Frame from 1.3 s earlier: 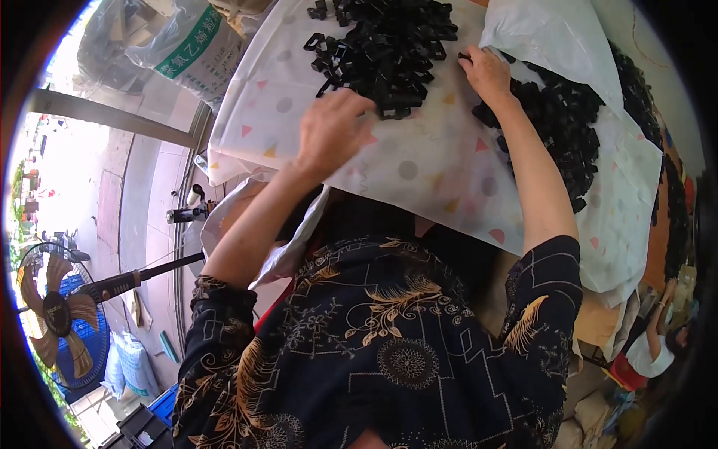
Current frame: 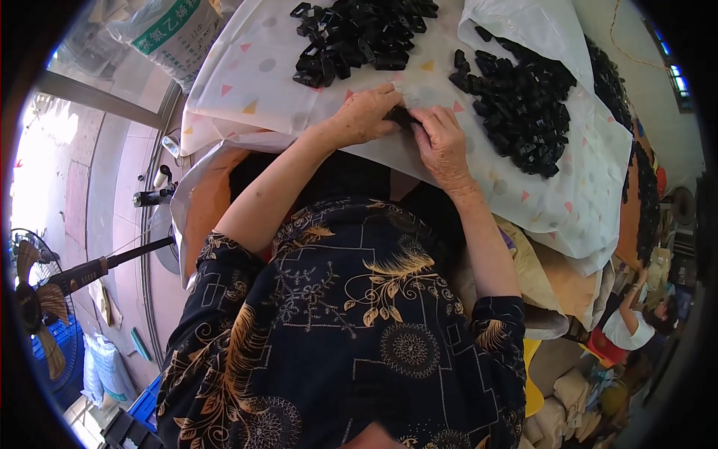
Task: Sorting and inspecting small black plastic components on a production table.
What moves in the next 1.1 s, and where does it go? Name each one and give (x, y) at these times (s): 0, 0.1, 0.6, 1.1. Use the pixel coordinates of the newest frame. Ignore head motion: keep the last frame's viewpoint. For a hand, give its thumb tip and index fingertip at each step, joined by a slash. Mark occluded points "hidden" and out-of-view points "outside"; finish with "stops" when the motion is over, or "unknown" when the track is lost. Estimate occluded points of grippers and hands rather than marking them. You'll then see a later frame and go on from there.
black plastic buckle piece: (401, 116) (400, 117) (417, 124) (417, 124)
left hand: (392, 126)/(399, 106) (393, 127)/(399, 107) (381, 126)/(387, 108) (312, 96)/(311, 78)
right hand: (418, 127)/(414, 112) (419, 128)/(413, 113) (440, 121)/(442, 100) (460, 91)/(464, 80)

